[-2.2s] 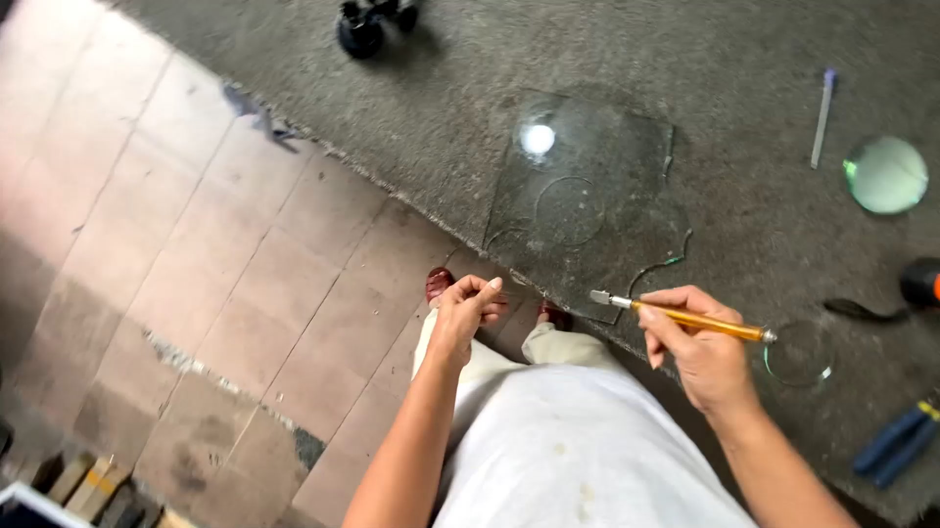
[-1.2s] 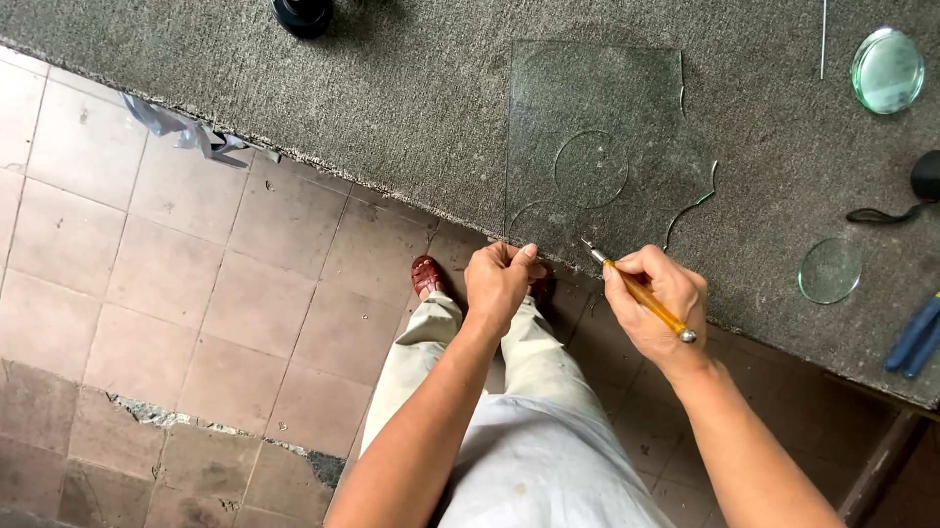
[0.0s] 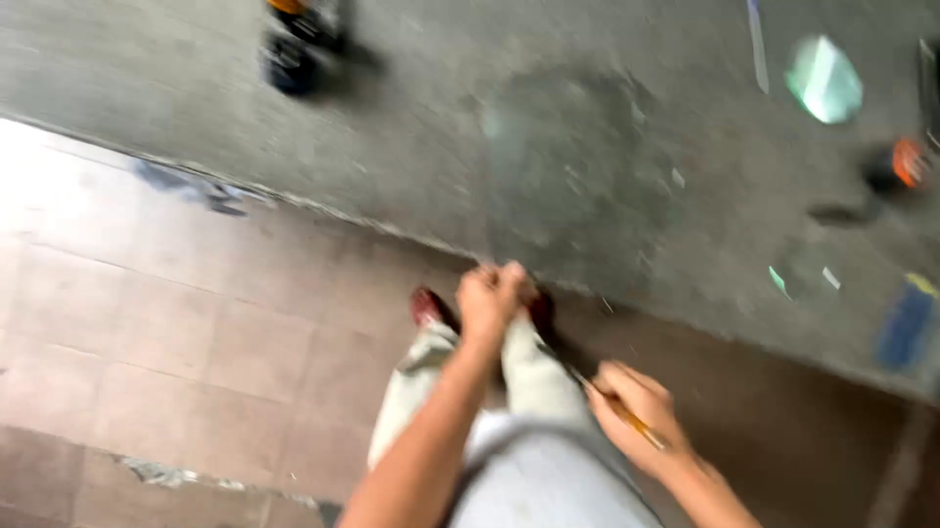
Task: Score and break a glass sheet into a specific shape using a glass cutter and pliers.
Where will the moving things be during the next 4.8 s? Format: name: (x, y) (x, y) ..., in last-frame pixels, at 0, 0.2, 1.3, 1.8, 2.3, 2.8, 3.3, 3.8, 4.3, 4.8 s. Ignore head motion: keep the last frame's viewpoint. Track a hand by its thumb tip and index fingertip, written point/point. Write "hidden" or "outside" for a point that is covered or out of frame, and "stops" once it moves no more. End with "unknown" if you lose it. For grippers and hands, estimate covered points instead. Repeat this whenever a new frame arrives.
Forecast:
orange-handled glass cutter: (620, 409) (633, 317) (553, 229) (582, 244) (690, 334) (633, 497) (650, 449) (592, 371) (589, 364) (566, 346)
large clear glass sheet: (573, 179) (567, 184) (543, 183) (545, 186) (562, 210) (585, 219) (581, 241) (576, 235) (579, 234) (579, 226)
left hand: (517, 269)/(525, 289) (522, 275)/(524, 291) (513, 269)/(514, 283) (517, 271)/(521, 281) (511, 288)/(511, 303) (515, 299)/(510, 305) (513, 310)/(511, 316) stops
right hand: (596, 391)/(616, 405) (601, 310)/(612, 318) (518, 230)/(544, 230) (546, 242)/(571, 245) (642, 333)/(638, 320) (632, 477)/(624, 456) (652, 443)/(637, 443) (620, 378)/(599, 370) (619, 371)/(597, 365) (590, 350)/(571, 344)

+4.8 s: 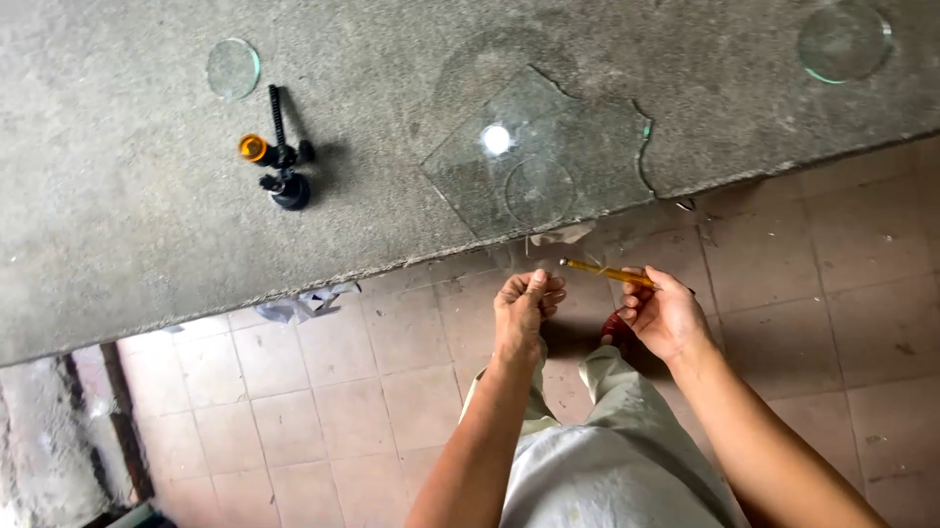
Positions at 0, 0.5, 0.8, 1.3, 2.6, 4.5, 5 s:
orange-handled glass cutter: (623, 276) (574, 261) (571, 264) (658, 287) hidden hidden hidden
large clear glass sheet: (535, 170) (544, 177) (545, 178) (536, 166) (521, 141) hidden hidden
left hand: (542, 269)/(545, 277) (561, 273)/(566, 282) (560, 275)/(566, 283) (536, 264)/(538, 272) (526, 250)/(530, 255) unknown
right hand: (648, 267)/(628, 271) (608, 259)/(581, 266) (605, 259)/(577, 266) (692, 280)/(666, 284) (546, 167)/(565, 166) unknown

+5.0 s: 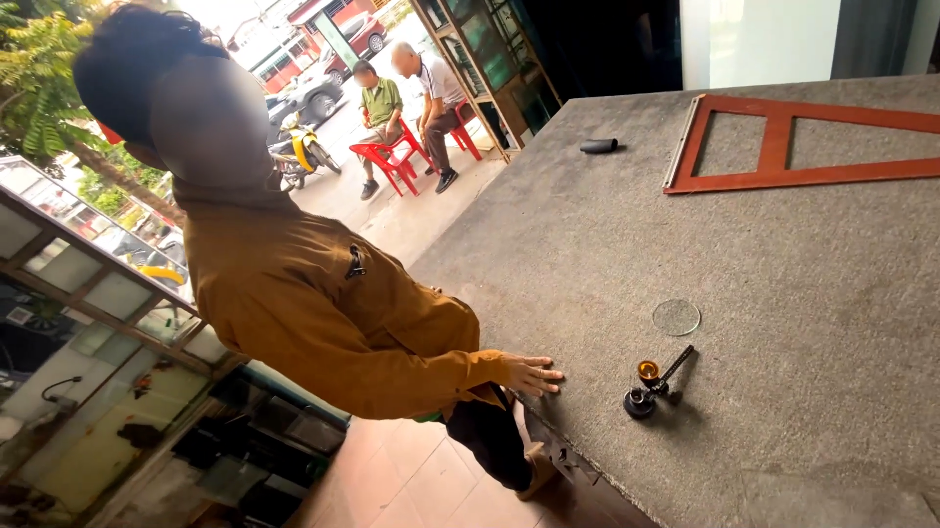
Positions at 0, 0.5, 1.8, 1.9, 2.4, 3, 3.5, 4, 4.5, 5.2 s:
small clear round-cut glass piece: hidden hidden (685, 517) (685, 519) (691, 517) (682, 512) (682, 513) (683, 517) outside outside

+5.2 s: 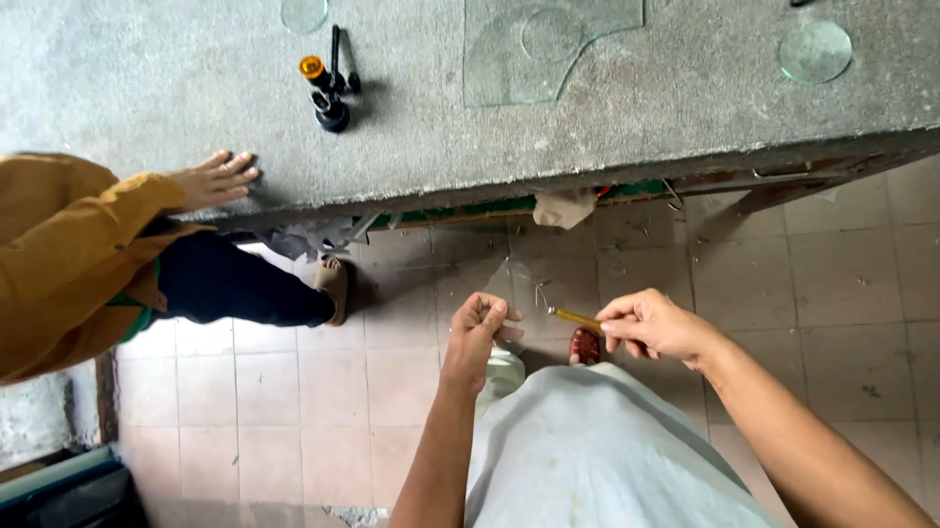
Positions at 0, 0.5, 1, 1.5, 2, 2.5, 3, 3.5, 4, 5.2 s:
orange-handled glass cutter: (599, 326) (613, 313) (610, 294) (591, 307) (601, 308) (596, 256) (692, 172) outside stops
small clear round-cut glass piece: (514, 296) (509, 283) (510, 273) (491, 259) (494, 270) (517, 276) (556, 220) (592, 169) (624, 122) (633, 138)
blue-handled pliers: hidden hidden hidden hidden hidden hidden outside outside outside (670, 210)
left hand: (501, 299)/(503, 307) (496, 285)/(495, 292) (504, 278)/(501, 283) (496, 266)/(482, 272) (501, 274)/(486, 277) (512, 281)/(512, 274) (464, 296)/(456, 299) (560, 170)/(550, 167) (608, 121)/(607, 101) (627, 144)/(607, 112)
right hand: (602, 329)/(596, 334) (611, 312)/(602, 317) (618, 301)/(609, 304) (601, 311)/(592, 316) (608, 311)/(598, 314) (605, 276)/(600, 263) (679, 201)/(668, 182) (774, 12)/outside outside (670, 250)/(662, 248)

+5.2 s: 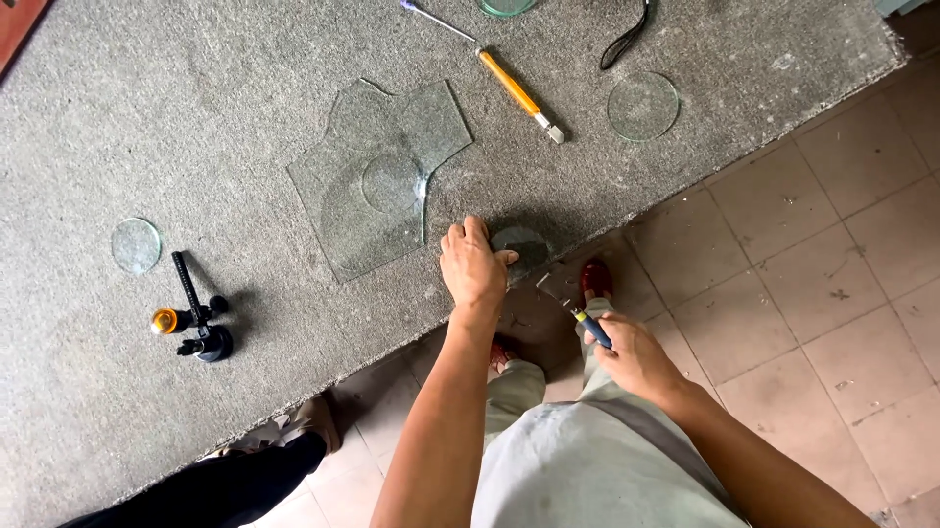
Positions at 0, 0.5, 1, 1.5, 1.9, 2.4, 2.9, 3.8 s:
small clear round-cut glass piece: (519, 252) (519, 254) (521, 256) (524, 254) (527, 255) (527, 251) (527, 251) (583, 155)
blue-handled pliers: (582, 317) (580, 316) (591, 331) (583, 313) (602, 323) (580, 314) (568, 321) (759, 2)
left hand: (516, 259)/(483, 239) (515, 256)/(481, 238) (518, 260)/(487, 239) (519, 260)/(486, 233) (522, 260)/(486, 231) (522, 257)/(487, 229) (522, 256)/(486, 229) (596, 152)/(579, 147)
right hand: (600, 347)/(592, 343) (592, 336)/(590, 338) (608, 359)/(599, 346) (604, 344)/(597, 341) (624, 353)/(636, 364) (595, 342)/(599, 345) (592, 350)/(603, 362) (737, 74)/(749, 33)

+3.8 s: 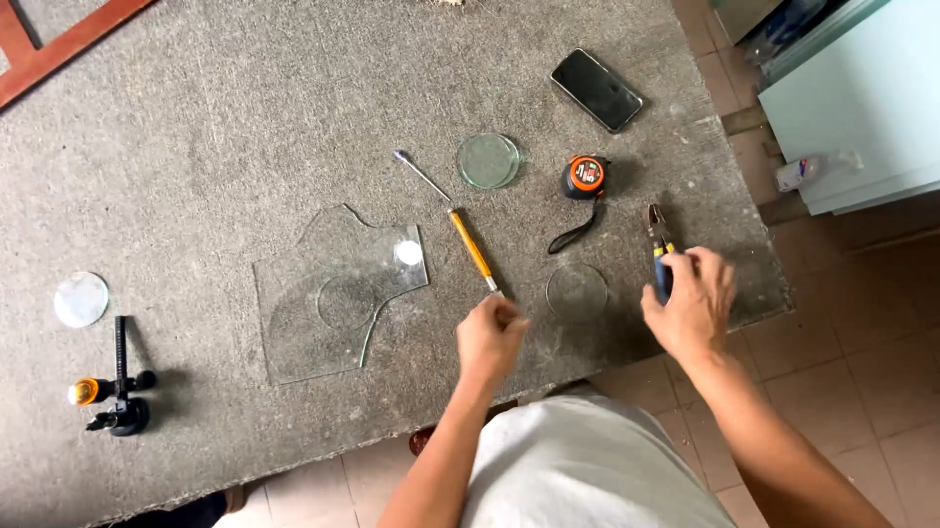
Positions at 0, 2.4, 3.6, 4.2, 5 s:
orange-handled glass cutter: (476, 254) (469, 267) (475, 297) (480, 284) (400, 384)
large clear glass sheet: (338, 293) (358, 306) (357, 316) (321, 386) (332, 370)
small clear round-cut glass piece: (517, 320) hidden (485, 161) stops
blue-handled pliers: (664, 255) hidden (659, 276) stops
left hand: (526, 325)/(513, 315) (295, 330)/(237, 343) (316, 371)/(304, 383) (314, 462)/(313, 483) (337, 444)/(343, 456)
right hand: (649, 292)/(662, 263) (406, 310)/(416, 314) (458, 305)/(476, 309) (457, 300)/(472, 310) (364, 415)/(360, 411)

